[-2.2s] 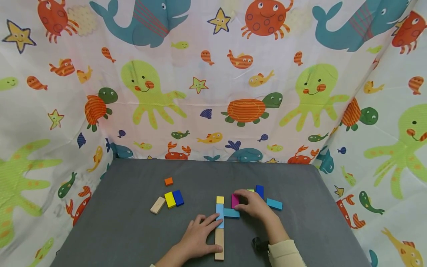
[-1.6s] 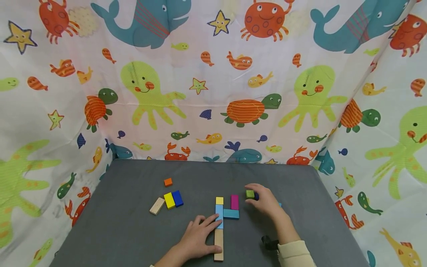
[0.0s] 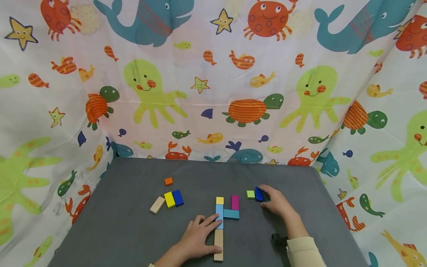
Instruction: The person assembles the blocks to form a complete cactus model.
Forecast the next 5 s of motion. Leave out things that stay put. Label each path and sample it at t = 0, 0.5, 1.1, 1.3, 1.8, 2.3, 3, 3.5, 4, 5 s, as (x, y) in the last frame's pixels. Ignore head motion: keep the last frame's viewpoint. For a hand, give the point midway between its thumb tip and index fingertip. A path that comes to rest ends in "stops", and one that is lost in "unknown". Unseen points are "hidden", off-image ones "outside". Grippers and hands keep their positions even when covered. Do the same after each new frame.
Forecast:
dark blue rectangular block: (259, 194) (259, 193) (258, 190) (254, 188) (248, 190) (240, 188) (236, 187) stops
right hand: (260, 194) (258, 192) (257, 188) (253, 188) (248, 188) (240, 187) (236, 185) (234, 185) (234, 186) (236, 191)

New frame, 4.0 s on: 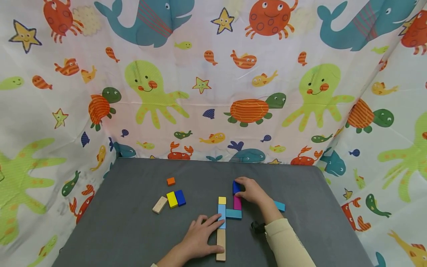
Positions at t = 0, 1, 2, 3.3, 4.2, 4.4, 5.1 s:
dark blue rectangular block: (180, 197) (180, 197) (180, 197) (181, 198) (195, 190) (201, 188) (219, 184)
left hand: (228, 232) (228, 232) (228, 231) (183, 197) (198, 188) (204, 186) (222, 183)
right hand: (236, 186) (238, 191) (237, 204) stops

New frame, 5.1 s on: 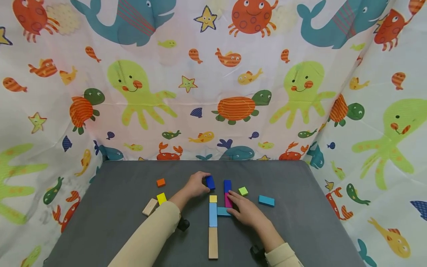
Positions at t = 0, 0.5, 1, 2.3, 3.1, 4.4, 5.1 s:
left hand: (212, 181) (216, 185) (216, 186) (219, 211) (219, 206) (217, 211) (217, 211)

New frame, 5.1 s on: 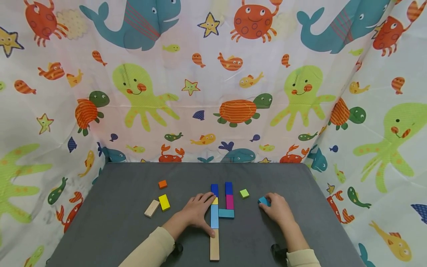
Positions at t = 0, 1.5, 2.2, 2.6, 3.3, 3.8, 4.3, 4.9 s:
teal rectangular block: (264, 202) (264, 202) (256, 194) (249, 193) (237, 189) (229, 184) (222, 179) (217, 176)
right hand: (264, 200) (263, 200) (255, 192) (248, 191) (236, 188) (228, 183) (222, 175) (216, 173)

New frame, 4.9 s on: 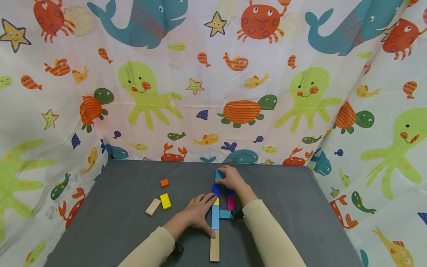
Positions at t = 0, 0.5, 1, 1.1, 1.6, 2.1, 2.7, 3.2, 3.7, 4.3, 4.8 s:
small lime green block: (246, 194) (246, 194) (246, 194) (246, 194) (246, 194) (246, 194) (246, 194) (245, 195) (245, 195) (239, 182) (231, 175)
right hand: (219, 174) (216, 176) (216, 177) (216, 176) (223, 173) (230, 178) (240, 191) (245, 195) (245, 194) (239, 183) (231, 175)

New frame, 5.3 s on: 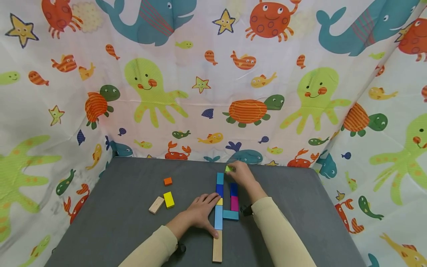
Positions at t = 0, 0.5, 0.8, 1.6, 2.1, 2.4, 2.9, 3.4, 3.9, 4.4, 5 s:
small lime green block: (228, 169) (223, 167) (220, 166) stops
right hand: (229, 169) (223, 166) (221, 166) (220, 169) (223, 166) (226, 165) (229, 179) (234, 198) (233, 203) stops

